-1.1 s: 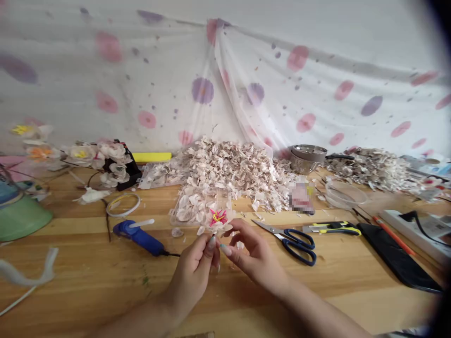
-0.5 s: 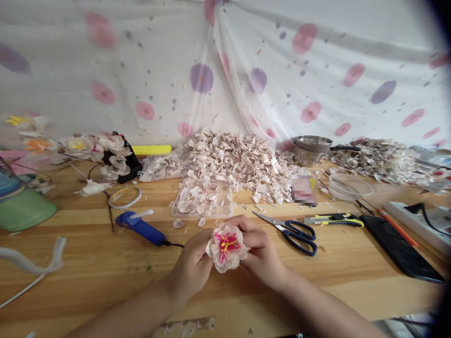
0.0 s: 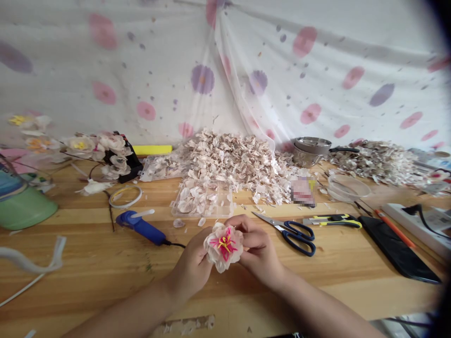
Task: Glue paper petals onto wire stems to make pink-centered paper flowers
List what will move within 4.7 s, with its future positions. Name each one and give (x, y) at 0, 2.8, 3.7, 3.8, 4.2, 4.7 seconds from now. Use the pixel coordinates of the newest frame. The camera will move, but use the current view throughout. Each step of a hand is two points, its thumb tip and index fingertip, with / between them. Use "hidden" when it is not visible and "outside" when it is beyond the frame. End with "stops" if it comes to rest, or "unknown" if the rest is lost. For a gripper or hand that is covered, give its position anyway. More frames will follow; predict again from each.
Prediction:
pink-centered paper flower on wire stem: (224, 246) hidden (187, 193) (188, 192) (188, 191) (192, 193)
blue hot glue gun: (143, 228) (166, 191) (225, 227) (224, 235) (219, 239) (223, 239)
right hand: (222, 248)/(218, 258) (164, 207)/(168, 209) (215, 230)/(221, 239) (214, 237)/(216, 244) (209, 245)/(213, 251) (214, 239)/(219, 248)

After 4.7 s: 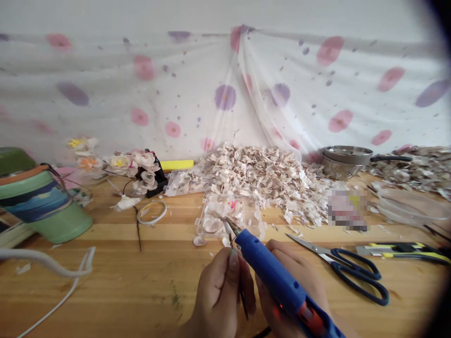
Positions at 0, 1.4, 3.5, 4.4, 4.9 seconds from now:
pink-centered paper flower on wire stem: (227, 212) (227, 210) (161, 269) (181, 227) (195, 220)
blue hot glue gun: (280, 281) (283, 280) hidden (172, 254) (172, 254)
left hand: (239, 253)/(243, 288) (237, 251)/(244, 286) (216, 326)/(242, 335) (215, 286)/(234, 301) (217, 265)/(233, 285)
right hand: (253, 272)/(264, 287) (257, 267)/(267, 282) (205, 300)/(207, 268) (233, 211)/(231, 213) (255, 231)/(250, 235)

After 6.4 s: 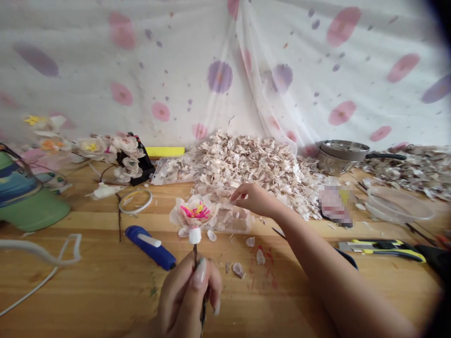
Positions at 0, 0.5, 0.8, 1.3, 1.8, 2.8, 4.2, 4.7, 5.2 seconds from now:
pink-centered paper flower on wire stem: (194, 215) (192, 213) (194, 213) (207, 206) (210, 202) (206, 199) (223, 209) stops
pale paper petal: hidden hidden hidden (243, 227) (237, 253) (235, 241) (241, 215) (231, 212) (228, 208)
left hand: (197, 263)/(213, 300) (199, 255)/(215, 294) (202, 254)/(216, 295) (210, 245)/(220, 275) (233, 250)/(215, 260) (233, 248)/(210, 257) (222, 240)/(219, 269) (223, 240)/(219, 271) (223, 244)/(220, 276)
right hand: (235, 202)/(231, 204) (244, 219)/(236, 220) (246, 229)/(235, 223) (245, 226)/(240, 230) (248, 250)/(241, 258) (240, 240)/(238, 240) (247, 212)/(245, 217) (237, 212)/(236, 215) (237, 207)/(240, 211)

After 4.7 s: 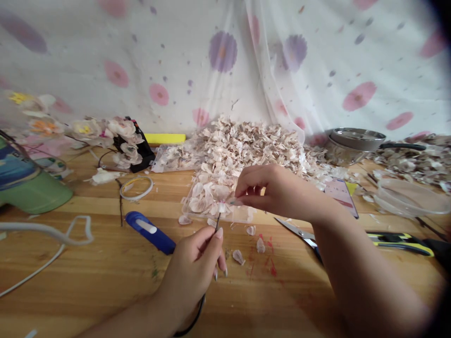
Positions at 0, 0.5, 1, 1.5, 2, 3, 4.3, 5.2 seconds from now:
left hand: (223, 228)/(219, 258) (223, 232)/(219, 262) (224, 232)/(217, 264) (223, 234)/(215, 266) (223, 233)/(216, 265) (223, 233)/(216, 265) (222, 235)/(218, 270) (222, 236)/(218, 272)
right hand: (238, 201)/(237, 203) (239, 195)/(241, 200) (239, 193)/(242, 197) (239, 194)/(247, 197) (241, 188)/(243, 192) (236, 197)/(230, 201) (236, 196)/(231, 199) (242, 194)/(232, 201)

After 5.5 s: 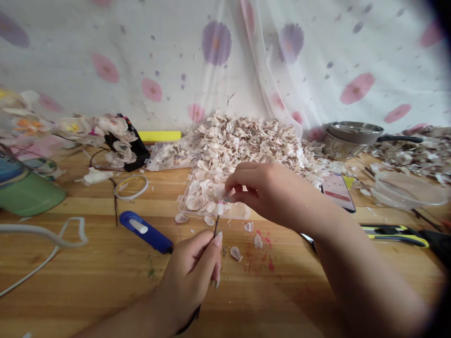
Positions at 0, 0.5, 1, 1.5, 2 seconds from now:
right hand: (237, 191)/(228, 198) (232, 194)/(227, 196) (234, 193)/(228, 198) (232, 198)/(229, 198) (247, 181)/(247, 188)

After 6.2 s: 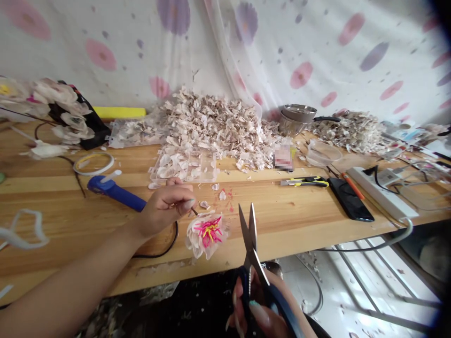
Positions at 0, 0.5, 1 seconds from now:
dark blue-handled scissors: (252, 257) (241, 262) (240, 260)
right hand: (253, 306)/(237, 291) (235, 320)/(229, 306) (233, 304)/(231, 308)

